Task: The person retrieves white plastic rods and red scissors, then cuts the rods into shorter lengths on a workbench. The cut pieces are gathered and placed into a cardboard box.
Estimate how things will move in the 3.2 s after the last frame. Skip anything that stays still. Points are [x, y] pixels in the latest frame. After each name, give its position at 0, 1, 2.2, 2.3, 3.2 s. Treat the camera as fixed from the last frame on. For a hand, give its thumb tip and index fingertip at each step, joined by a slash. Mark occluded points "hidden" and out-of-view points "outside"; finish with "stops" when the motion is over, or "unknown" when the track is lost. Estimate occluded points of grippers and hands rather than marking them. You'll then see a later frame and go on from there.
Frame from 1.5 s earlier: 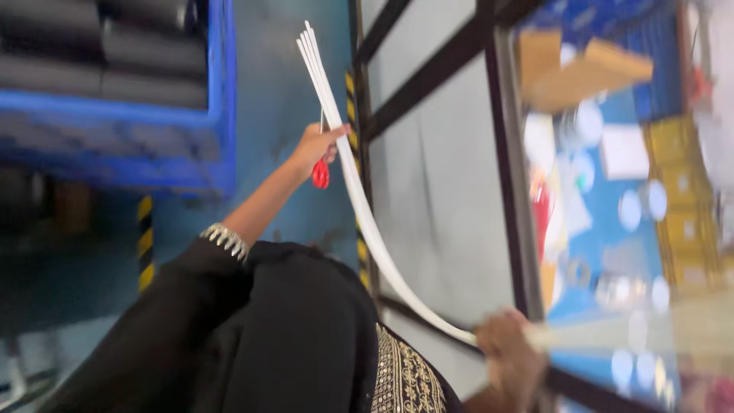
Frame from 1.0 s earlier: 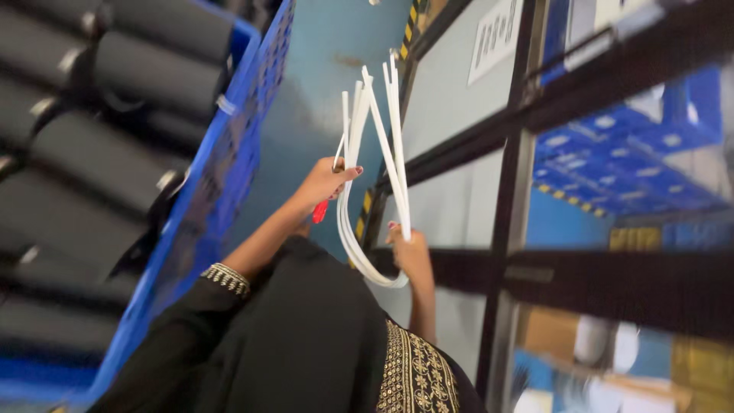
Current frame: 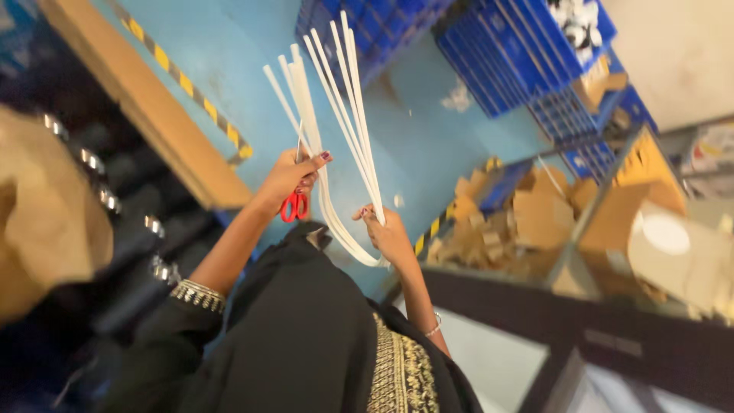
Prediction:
bunch of long white plastic rods: [361, 257] outside outside outside hidden
red-handled scissors: [297, 184] outside outside outside hidden
left hand: [326, 155]/[322, 163] outside outside outside unknown
right hand: [365, 212]/[357, 218] outside outside outside unknown

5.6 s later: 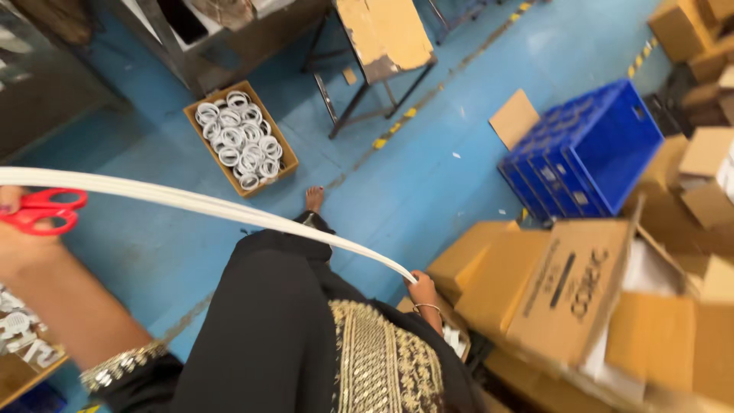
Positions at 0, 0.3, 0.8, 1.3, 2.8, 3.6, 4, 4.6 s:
bunch of long white plastic rods: [229, 210] [298, 15] outside outside outside outside outside outside
red-handled scissors: [17, 211] [125, 10] outside outside outside outside outside outside
right hand: [402, 272]/[405, 274] [413, 196]/[415, 200] [429, 73]/[432, 79] outside outside outside outside outside

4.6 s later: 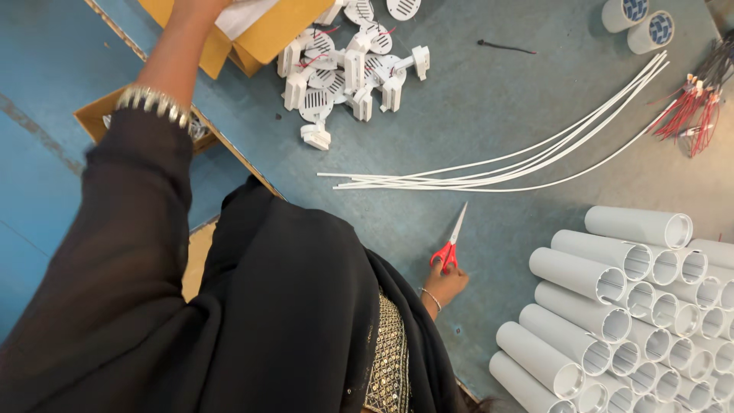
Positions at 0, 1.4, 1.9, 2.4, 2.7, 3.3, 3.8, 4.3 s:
rubber-banded bundle of short white rods: hidden [360, 152] [346, 135] [385, 139] stops
single short white rod: hidden hidden [440, 180] [433, 214] [430, 213] [373, 213] [373, 229] [373, 242]
white slotted round fixture with wires: [306, 84] [306, 84] [306, 84] [306, 84] [307, 78] [344, 135] [395, 173] [370, 200]
right hand: [440, 260]/[447, 266] [384, 168]/[391, 157] [450, 201]/[454, 202] [453, 232]/[454, 227] [446, 210]/[444, 207] [380, 182]/[375, 174] [401, 187]/[401, 190] [383, 209]/[380, 217]

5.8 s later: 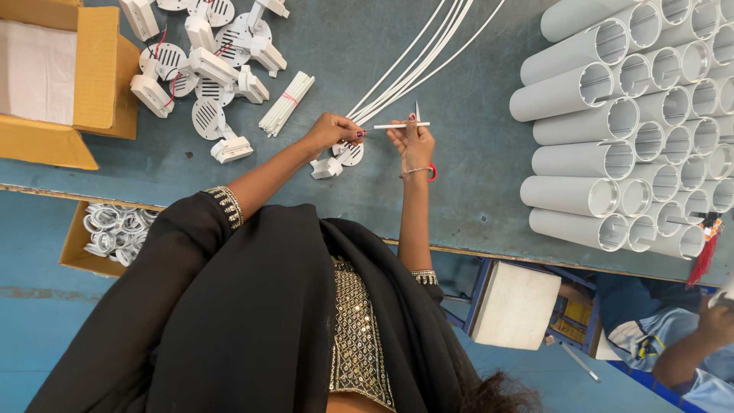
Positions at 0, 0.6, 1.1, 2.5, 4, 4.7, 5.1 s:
single short white rod: [401, 125] [402, 129] [398, 133] [391, 138] [384, 164] [379, 156] [384, 156]
white slotted round fixture with wires: [339, 157] [341, 157] [342, 158] [355, 163] [355, 168] stops
left hand: [360, 133]/[362, 134] [360, 132]/[365, 134] [363, 134]/[367, 135] [366, 152]/[366, 148] [355, 182]/[355, 156] stops
right hand: [415, 116]/[403, 123] [412, 120]/[403, 128] [408, 123]/[399, 130] [387, 141]/[382, 137] [367, 168]/[363, 170] [361, 168]/[360, 177] [368, 163]/[366, 160]

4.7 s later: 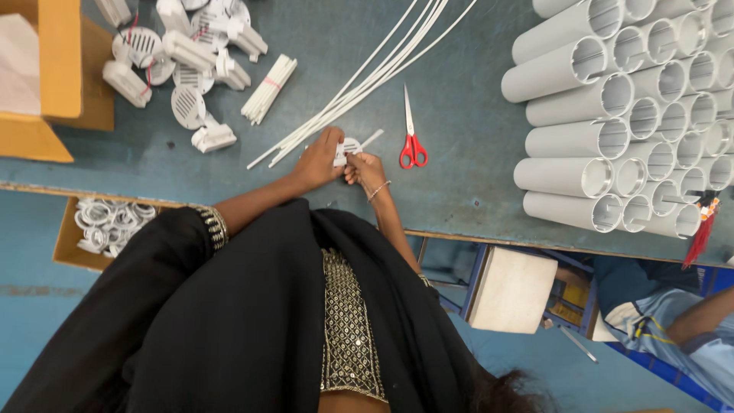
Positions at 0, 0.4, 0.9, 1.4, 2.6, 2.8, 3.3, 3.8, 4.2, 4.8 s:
single short white rod: [367, 142] [371, 141] [370, 148] [372, 151] [368, 160] [374, 159] [366, 148] [361, 155] [357, 155] [355, 158]
right hand: [349, 154]/[348, 164] [354, 149]/[353, 146] [352, 159]/[349, 166] [359, 155]/[357, 149] [354, 160]/[352, 168] [357, 161]/[354, 162] [350, 155]/[349, 164] [355, 154]/[351, 158] [363, 156]/[357, 155] [361, 152]/[358, 153]

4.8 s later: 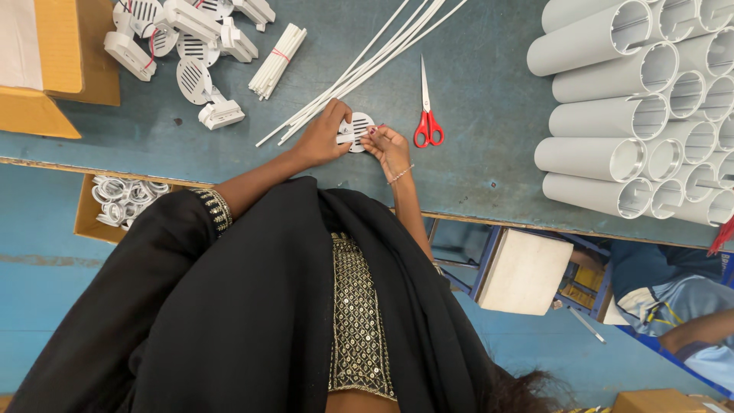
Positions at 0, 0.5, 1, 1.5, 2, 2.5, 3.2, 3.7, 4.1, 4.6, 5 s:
bunch of long white plastic rods: [385, 53] [385, 53] [385, 53] [385, 53] [385, 53] [385, 53] [385, 53] [385, 53] [385, 53] [405, 43] [391, 45]
single short white rod: [367, 135] [370, 133] [379, 131] [377, 133] [376, 135] [411, 164] [394, 128] [560, 134] [479, 140] [421, 136] [349, 125]
white slotted round fixture with wires: [351, 133] [351, 136] [348, 149] [342, 139] [342, 124] [330, 110] [365, 138] [379, 101] [460, 83] [481, 88] [481, 88]
left hand: [349, 143]/[347, 119] [354, 146]/[360, 127] [369, 143]/[367, 138] [354, 134]/[357, 123] [338, 137]/[339, 99] [325, 116]/[348, 92] [348, 140]/[374, 128] [372, 111]/[383, 98] [457, 85]/[467, 61] [324, 114]/[308, 92] [306, 112]/[295, 99]
right hand: [373, 129]/[370, 131] [386, 126]/[381, 121] [384, 125]/[381, 123] [398, 132]/[392, 130] [372, 128]/[365, 123] [409, 136]/[400, 131] [402, 134]/[395, 128] [584, 149]/[575, 143] [506, 151]/[500, 144] [435, 134]/[434, 125] [360, 114]/[356, 111]

